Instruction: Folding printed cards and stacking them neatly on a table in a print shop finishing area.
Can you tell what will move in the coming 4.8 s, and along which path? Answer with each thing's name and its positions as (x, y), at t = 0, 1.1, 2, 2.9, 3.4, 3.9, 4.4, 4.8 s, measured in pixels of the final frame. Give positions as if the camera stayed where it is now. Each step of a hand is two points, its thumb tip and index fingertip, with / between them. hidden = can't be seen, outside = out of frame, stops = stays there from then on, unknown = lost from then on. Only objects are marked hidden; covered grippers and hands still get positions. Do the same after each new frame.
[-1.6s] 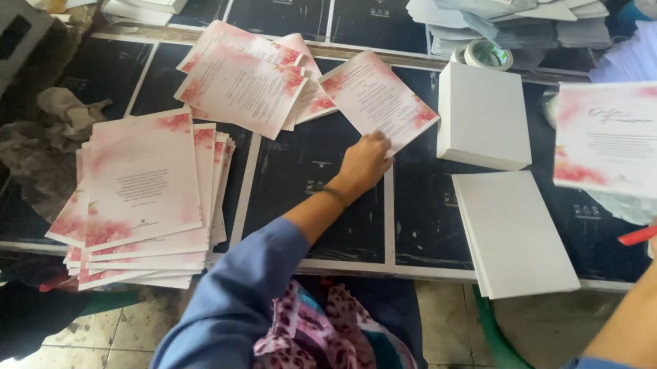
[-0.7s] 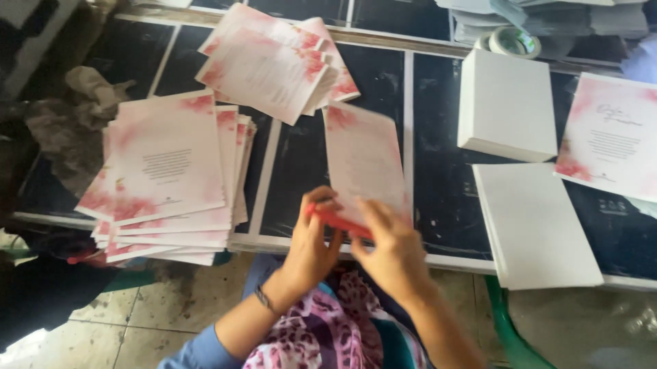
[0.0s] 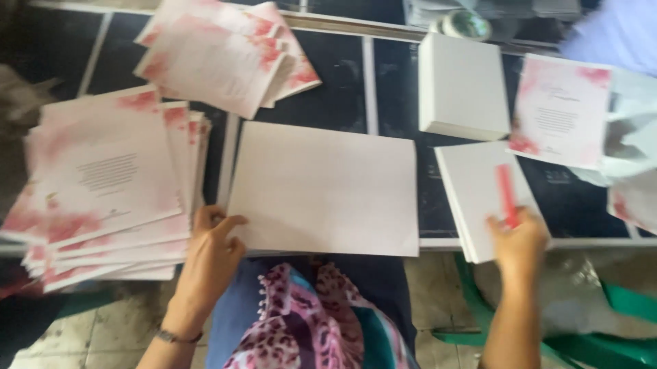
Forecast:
red folding stick: (507, 197) (449, 217) (424, 198) (412, 206) (307, 226) (300, 211) (363, 198) (392, 148)
pink floral card: (323, 190) (294, 186) (313, 190) (356, 181) (355, 181) (356, 182) (357, 179) (301, 180)
white insert sheet: (493, 200) (376, 186) (375, 191) hidden hidden hidden hidden hidden
left hand: (233, 242)/(246, 220) (324, 233)/(325, 222) (329, 269)/(338, 256) (365, 233)/(365, 195) (375, 295)/(382, 265) (370, 295)/(381, 268) (319, 225)/(307, 197) (226, 220)/(228, 173)
right hand: (486, 218)/(511, 220) (414, 217)/(427, 196) (406, 220)/(420, 199) (395, 239)/(412, 210) (357, 230)/(336, 224) (323, 199)/(338, 203) (392, 225)/(373, 208) (374, 168)/(390, 142)

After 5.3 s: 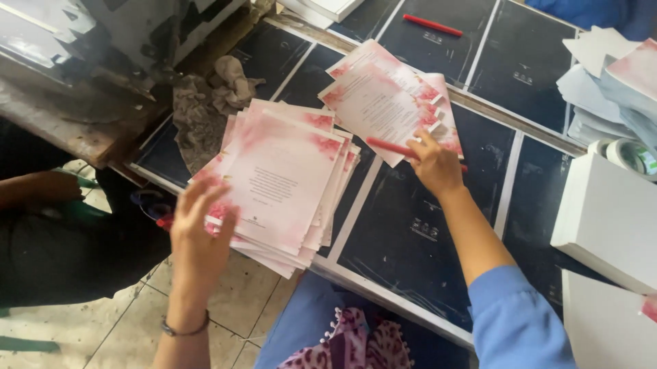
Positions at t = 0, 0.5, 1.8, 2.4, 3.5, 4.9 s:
red folding stick: (409, 153) (393, 243) outside (564, 342) (525, 311) (395, 283)
pink floral card: (378, 111) (417, 211) (449, 263) (404, 240) (415, 253) (469, 269)
white insert sheet: (614, 326) (614, 326) (633, 364) (493, 280) (473, 283) hidden
left hand: (235, 207)/(230, 185) (386, 262)/(373, 220) (402, 283)/(412, 270) (422, 303)/(422, 290) (392, 342)/(404, 319) outside/(469, 367)
right hand: (414, 156)/(409, 146) (407, 256)/(411, 259) outside (520, 330)/(537, 321) (501, 335)/(522, 327) (436, 298)/(421, 277)

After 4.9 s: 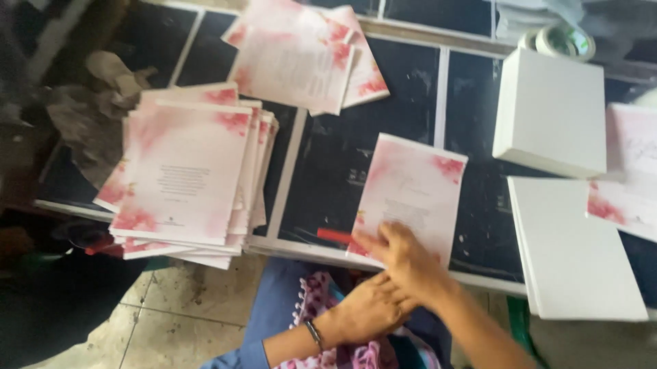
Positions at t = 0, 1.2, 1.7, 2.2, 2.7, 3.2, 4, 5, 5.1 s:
red folding stick: (345, 238) (445, 204) (360, 107) (327, 98) (323, 91) (316, 107) (498, 238) (579, 326) (594, 342)
pink floral card: (409, 203) (418, 206) (204, 164) (176, 164) stops
pink floral card: (291, 70) (291, 70) (291, 70) (292, 67) (294, 67) (287, 66) (378, 193) (379, 206) (376, 203)
white insert sheet: (579, 249) (579, 249) (579, 249) (579, 249) (579, 249) (579, 249) (579, 249) (537, 225) (532, 222)
left hand: (413, 309)/(424, 297) (375, 240)/(359, 209) (117, 191)/(105, 170) (165, 210)/(163, 194) (219, 214)/(227, 201) (234, 215)/(241, 201) (271, 241)/(283, 225) (334, 238)/(336, 221) (372, 244)/(377, 229)
right hand: (387, 240)/(369, 225) (463, 225)/(456, 203) (362, 124)/(365, 115) (342, 111)/(348, 105) (340, 113)/(347, 103) (340, 109)/(345, 105) (486, 260)/(494, 273) unknown

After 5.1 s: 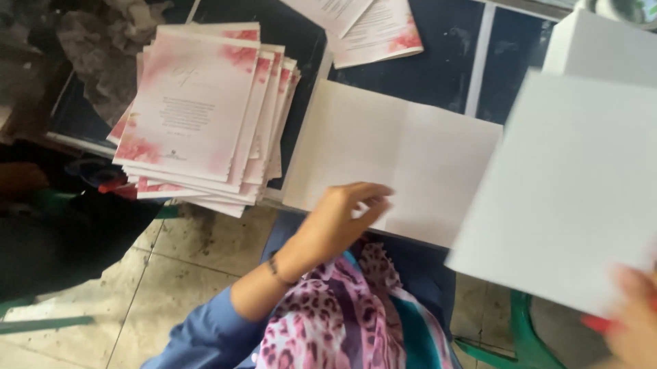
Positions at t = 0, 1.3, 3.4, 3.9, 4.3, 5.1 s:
red folding stick: (601, 324) (502, 198) (364, 184) (435, 188) (489, 135) (331, 34)
pink floral card: (395, 164) (374, 161) (422, 179) (426, 176) (401, 168) (202, 124)
pink floral card: (378, 34) (378, 34) (378, 34) (378, 34) (378, 34) (374, 8)
white insert sheet: (565, 195) (459, 172) hidden hidden hidden hidden
left hand: (386, 206)/(392, 191) (377, 218)/(387, 205) (410, 292)/(432, 274) (379, 213)/(373, 182) (342, 173)/(350, 160) (195, 158)/(191, 141)
right hand: (599, 258)/(612, 248) (473, 220)/(490, 214) (418, 203)/(398, 190) (460, 225)/(446, 209) (481, 163)/(492, 147) (362, 50)/(367, 50)

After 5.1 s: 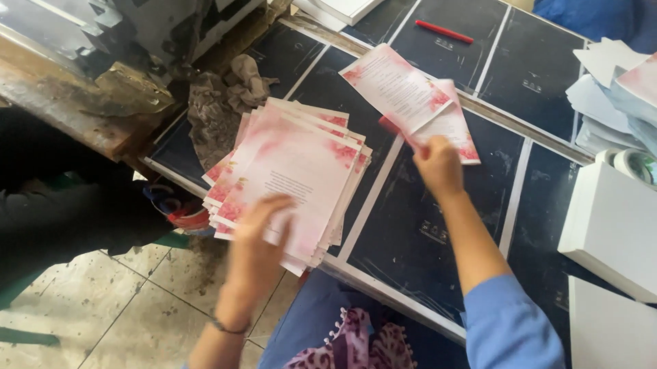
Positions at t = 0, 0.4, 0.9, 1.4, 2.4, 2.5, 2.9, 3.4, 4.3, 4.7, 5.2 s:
red folding stick: (401, 134) (418, 252) (612, 329) outside outside outside outside (586, 344) (542, 305) (549, 333) (509, 324)
pink floral card: (447, 128) (450, 249) (473, 279) (468, 274) (476, 277) (475, 277) (433, 251) (416, 245) (437, 259) (440, 289) (457, 282)
white insert sheet: (613, 328) (613, 328) (613, 328) (613, 328) outside outside (585, 318) (526, 298) (516, 297) hidden hidden
left hand: (291, 219)/(296, 205) (419, 283)/(407, 259) (379, 277)/(391, 249) (365, 269)/(375, 254) (386, 270)/(393, 258) (394, 277)/(405, 265) (465, 321)/(463, 297) (435, 307)/(440, 291) (434, 318)/(444, 304) (368, 323)/(369, 314) (464, 321)/(469, 286)
right hand: (424, 153)/(429, 154) (417, 282)/(428, 283) (545, 331)/(555, 331) (643, 356)/outside outside outside (583, 358)/(607, 354) (542, 331)/(558, 324) (517, 326)/(537, 321) (512, 352)/(535, 341) (479, 350)/(505, 329)

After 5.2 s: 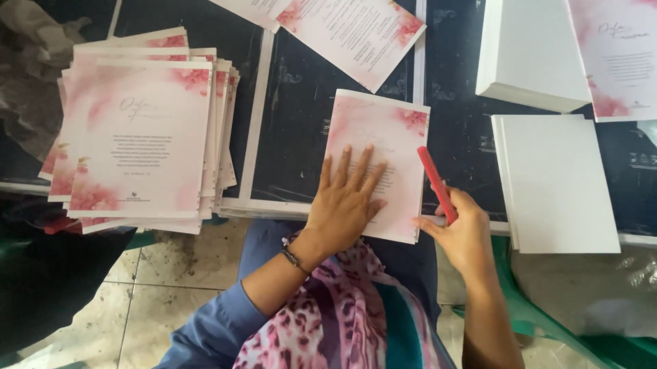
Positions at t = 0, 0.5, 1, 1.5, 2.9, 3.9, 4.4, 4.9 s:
red folding stick: (437, 186) (434, 187) (455, 157) (354, 84) (368, 86) (361, 149) (452, 157) (620, 171)
pink floral card: (375, 166) (373, 166) (372, 164) (377, 165) (156, 136) (132, 115) stops
pink floral card: (352, 34) (352, 34) (352, 34) (352, 34) (355, 43) (297, 112) (350, 143) (367, 161)
left hand: (385, 202)/(384, 165) (390, 201)/(388, 164) (397, 265)/(412, 227) (389, 264)/(411, 239) (82, 172)/(79, 166) (317, 160)/(295, 120) (285, 189)/(276, 137) (260, 204)/(274, 183)
right hand: (415, 222)/(436, 191) (416, 218)/(427, 195) (458, 193)/(462, 174) (373, 105)/(366, 86) (375, 111)/(382, 96) (375, 166)/(374, 162) (452, 174)/(470, 148) (564, 200)/(605, 206)

